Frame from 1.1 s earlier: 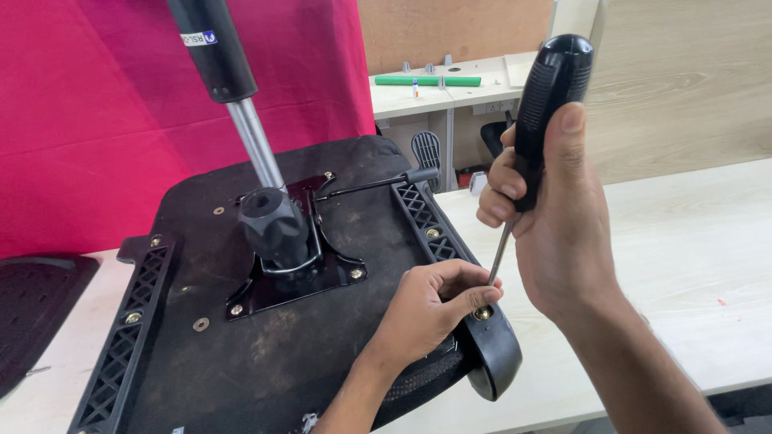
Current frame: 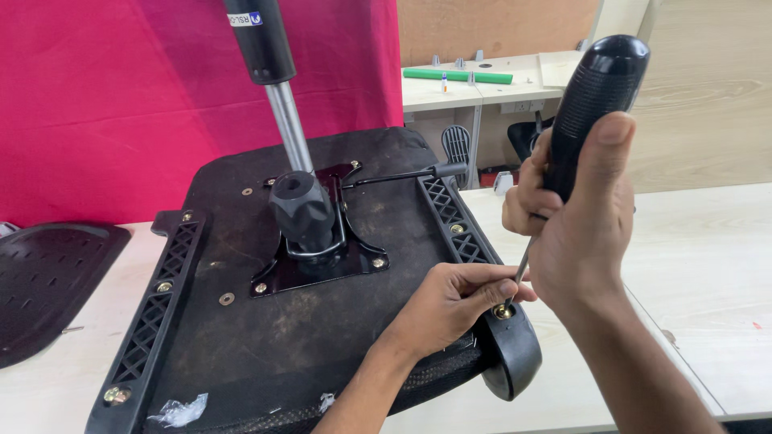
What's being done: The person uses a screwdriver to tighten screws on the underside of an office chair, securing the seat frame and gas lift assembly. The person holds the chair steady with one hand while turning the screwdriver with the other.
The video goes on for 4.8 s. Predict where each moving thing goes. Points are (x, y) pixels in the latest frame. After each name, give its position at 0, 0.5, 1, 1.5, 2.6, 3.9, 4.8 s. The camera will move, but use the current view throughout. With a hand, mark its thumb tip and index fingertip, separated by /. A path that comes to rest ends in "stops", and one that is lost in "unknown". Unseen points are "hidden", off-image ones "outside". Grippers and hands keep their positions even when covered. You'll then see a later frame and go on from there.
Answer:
black-handled screwdriver: (564, 169) (552, 180) (551, 187) (564, 182) (561, 166) (543, 180) (531, 174)
left hand: (516, 286)/(529, 274) (515, 285)/(529, 282) (515, 286)/(530, 292) (518, 290)/(528, 293) (516, 281)/(527, 287) (518, 289)/(522, 287) (513, 288)/(519, 285)
right hand: (634, 136)/(540, 173) (635, 152)/(526, 183) (641, 154)/(514, 183) (666, 134)/(555, 210) (663, 91)/(539, 158) (648, 146)/(523, 172) (531, 165)/(532, 157)

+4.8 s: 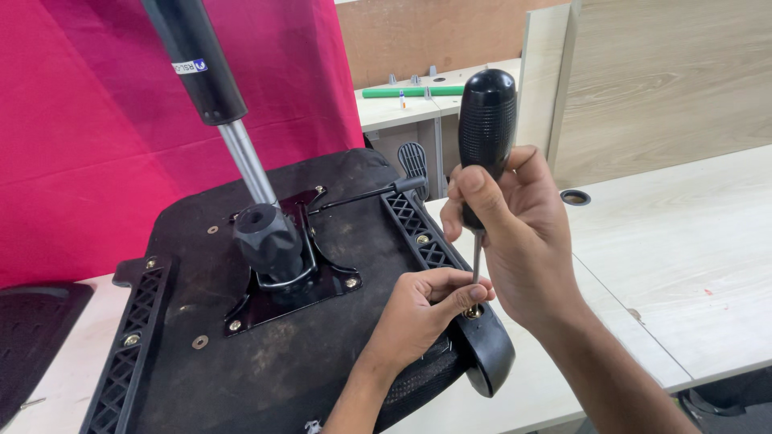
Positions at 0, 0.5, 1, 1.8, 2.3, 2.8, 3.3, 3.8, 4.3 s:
black-handled screwdriver: (481, 181) (496, 177) (488, 176) (479, 175) (494, 180) (519, 190) (496, 193) (489, 189) (497, 179)
right hand: (475, 174)/(477, 166) (553, 140)/(462, 157) (498, 163)/(459, 150) (478, 166)/(456, 161) (505, 148)/(472, 141) (578, 124)/(487, 176) (529, 156)/(475, 164) (565, 131)/(457, 178) (561, 131)/(468, 160)

